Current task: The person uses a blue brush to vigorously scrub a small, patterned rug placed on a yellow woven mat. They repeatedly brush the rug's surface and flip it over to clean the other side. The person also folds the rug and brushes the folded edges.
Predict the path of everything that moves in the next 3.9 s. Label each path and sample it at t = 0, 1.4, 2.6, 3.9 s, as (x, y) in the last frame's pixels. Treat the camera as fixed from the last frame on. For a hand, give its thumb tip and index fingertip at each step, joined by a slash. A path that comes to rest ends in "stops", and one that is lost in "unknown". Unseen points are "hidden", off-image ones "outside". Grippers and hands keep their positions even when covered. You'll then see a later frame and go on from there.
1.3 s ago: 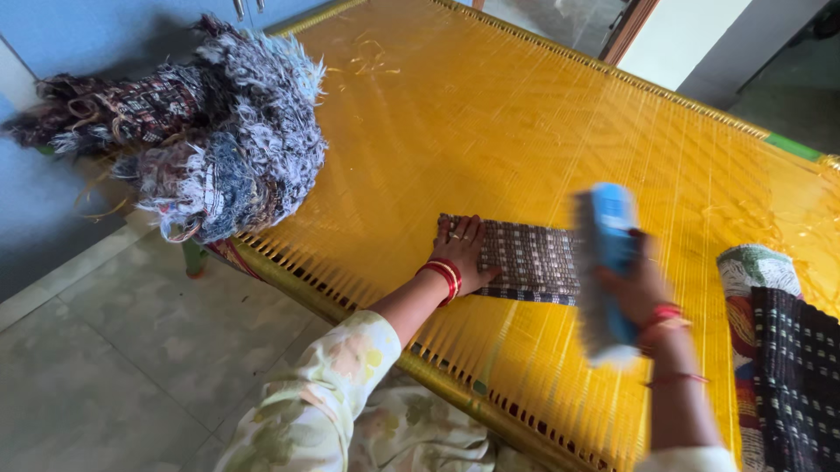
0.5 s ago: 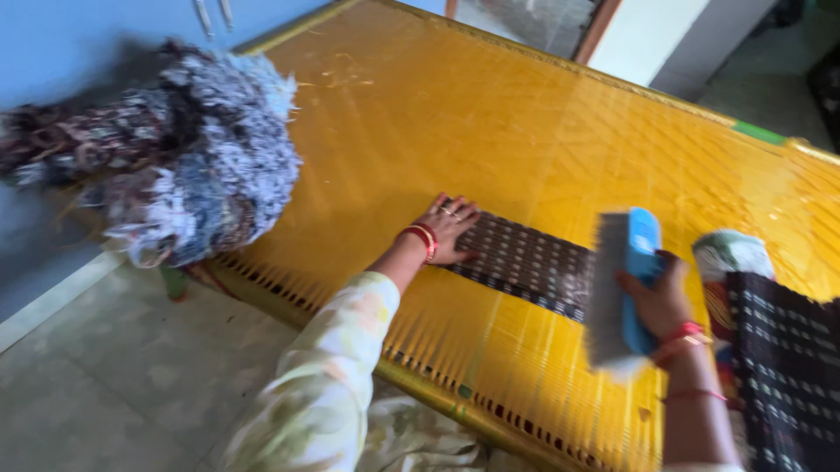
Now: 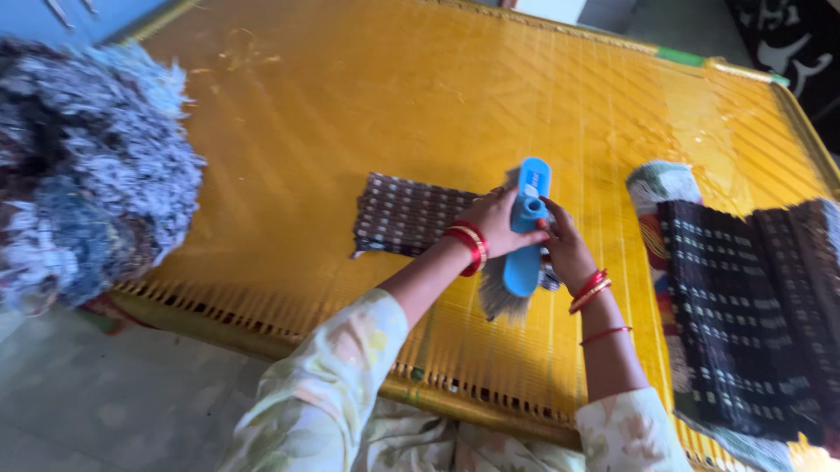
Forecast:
blue brush with grey bristles: (525, 232) (396, 212) (352, 189) (464, 161)
left hand: (538, 236)/(513, 191) (407, 203)/(393, 168) (369, 184)/(345, 150) (480, 158)/(467, 124)
right hand: (540, 229)/(540, 204) (528, 242)/(538, 218) (523, 247)/(533, 222) (531, 250)/(545, 222)

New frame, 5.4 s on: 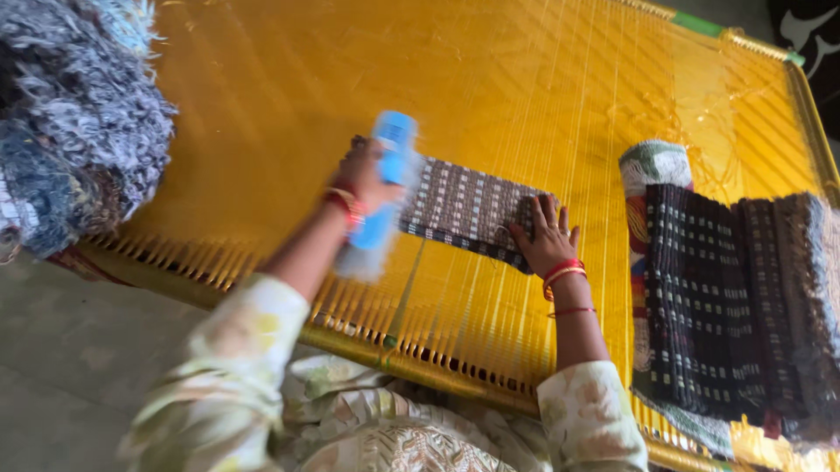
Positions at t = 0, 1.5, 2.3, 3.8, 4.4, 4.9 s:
blue brush with grey bristles: (381, 190) (403, 202) (431, 201) (554, 259) (490, 241) (390, 201)
left hand: (403, 193)/(386, 149) (421, 201)/(408, 158) (458, 208)/(429, 149) (356, 178)/(355, 148) (353, 177)/(354, 146) (340, 167)/(331, 127)
right hand: (511, 231)/(537, 199) (510, 227)/(535, 198) (509, 227)/(535, 200) (529, 254)/(561, 216) (471, 241)/(495, 203) (378, 212)/(395, 162)

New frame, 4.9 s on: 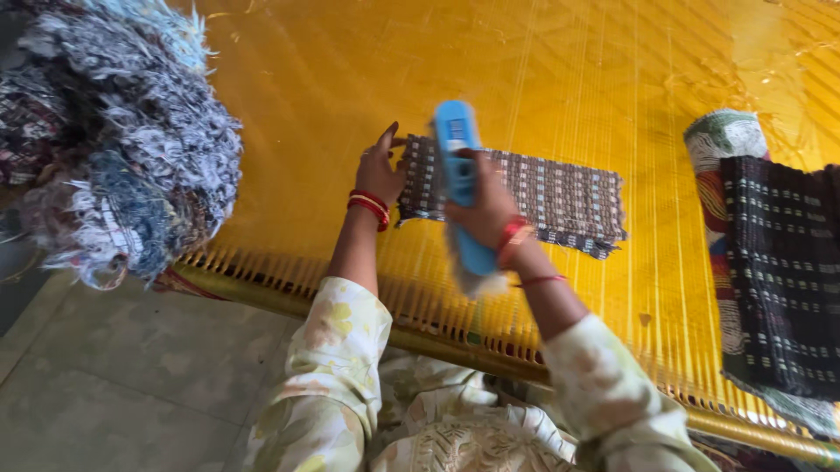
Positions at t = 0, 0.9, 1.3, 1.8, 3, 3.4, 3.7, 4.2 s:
blue brush with grey bristles: (466, 194) (543, 210) (581, 211) (685, 227) (702, 218) (599, 207) (459, 204) (585, 168)
small brown patterned rug: (512, 194) (512, 194) (512, 194) (520, 195) (505, 167) (491, 167) stops
left hand: (402, 163)/(393, 123) (415, 179)/(412, 144) (431, 185)/(437, 152) (513, 168)/(514, 158) (534, 216)/(522, 190) (410, 177)/(397, 161) (422, 212)/(388, 147) (432, 212)/(393, 140)
right hand: (453, 207)/(469, 155) (526, 215)/(552, 172) (566, 216)/(588, 173) (670, 220)/(697, 189) (692, 213)/(720, 187) (585, 212)/(603, 169) (454, 220)/(450, 164) (565, 176)/(578, 129)

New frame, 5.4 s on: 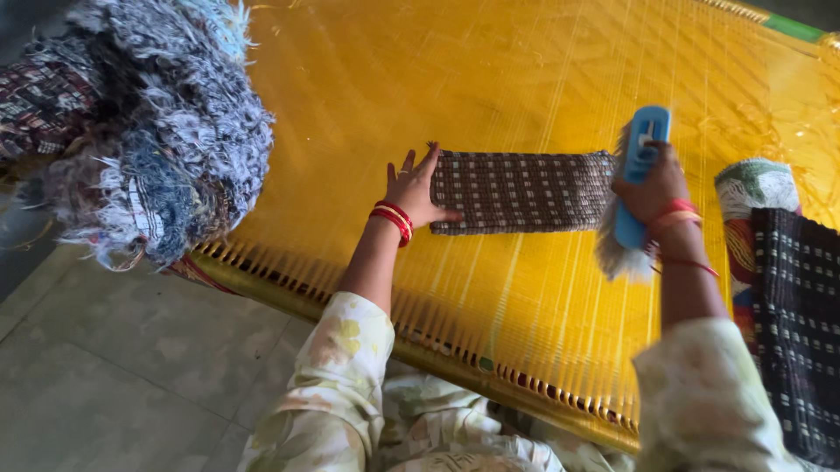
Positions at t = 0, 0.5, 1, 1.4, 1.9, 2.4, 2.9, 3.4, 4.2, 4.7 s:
blue brush with grey bristles: (637, 186) (486, 246) (536, 224) (509, 243) (659, 270) (577, 219) (501, 206) (651, 219) (622, 252) (690, 273)
small brown patterned rug: (528, 193) (528, 193) (528, 193) (528, 193) (528, 195) (536, 193) (536, 193) (536, 193) (536, 193) (551, 186)
left hand: (458, 215)/(433, 143) (413, 142)/(399, 131) (416, 143)/(404, 134) (424, 164)/(426, 146) (464, 216)/(451, 154) (464, 212)/(448, 161) (470, 220)/(444, 161) (469, 221)/(443, 162) (475, 223)/(447, 156) (466, 205)/(462, 157)
right hand: (609, 183)/(642, 143) (479, 262)/(483, 210) (511, 238)/(525, 187) (494, 256)/(502, 201) (631, 265)/(663, 224) (567, 220)/(589, 181) (502, 216)/(513, 168) (632, 212)/(668, 181) (601, 257)/(622, 213) (667, 265)/(698, 229)

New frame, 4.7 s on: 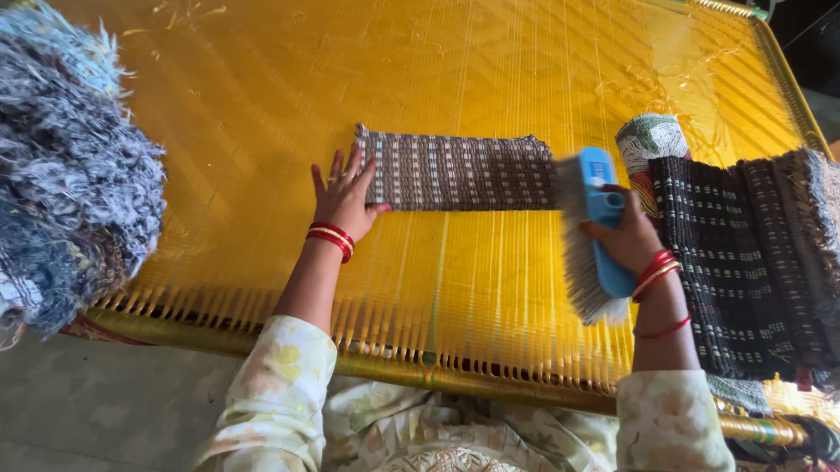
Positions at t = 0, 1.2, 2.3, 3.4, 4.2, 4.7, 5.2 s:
blue brush with grey bristles: (600, 229) (492, 199) (499, 212) (400, 210) (372, 202) (422, 221) (257, 212)
small brown patterned rug: (459, 173) (455, 190) stops
left hand: (388, 207)/(374, 160) (475, 192)/(448, 155) (520, 196)/(487, 168) (421, 197)/(408, 167) (392, 183)/(378, 153) (439, 212)/(422, 174) (292, 196)/(259, 167)
right hand: (579, 226)/(598, 187) (517, 183)/(506, 167) (519, 226)/(529, 197) (508, 228)/(526, 183) stops

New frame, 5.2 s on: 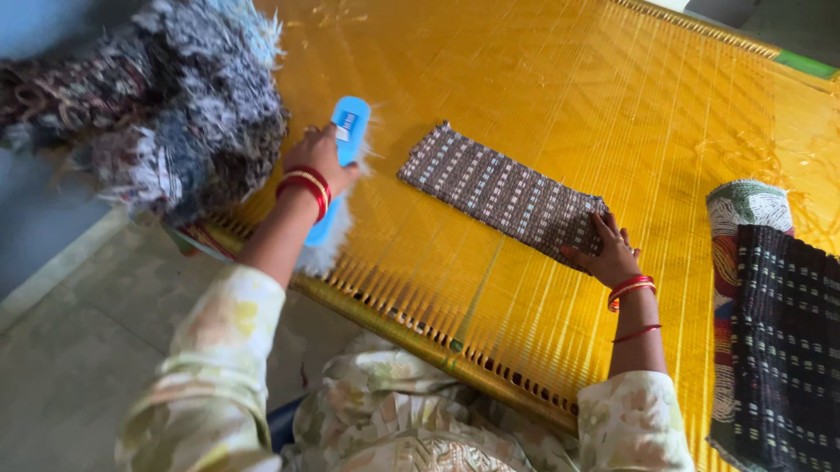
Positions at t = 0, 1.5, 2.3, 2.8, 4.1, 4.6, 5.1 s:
blue brush with grey bristles: (335, 178) (407, 173) (430, 176) (487, 209) (492, 224) stops
left hand: (366, 171)/(346, 141) (431, 163)/(419, 136) (455, 166)/(443, 137) (516, 200)/(497, 167) unknown
right hand: (563, 254)/(597, 215) (564, 255)/(599, 216) (567, 257)/(603, 217) (568, 259)/(603, 219) (575, 257)/(611, 219) (575, 262)/(610, 224) (544, 238)/(581, 203)

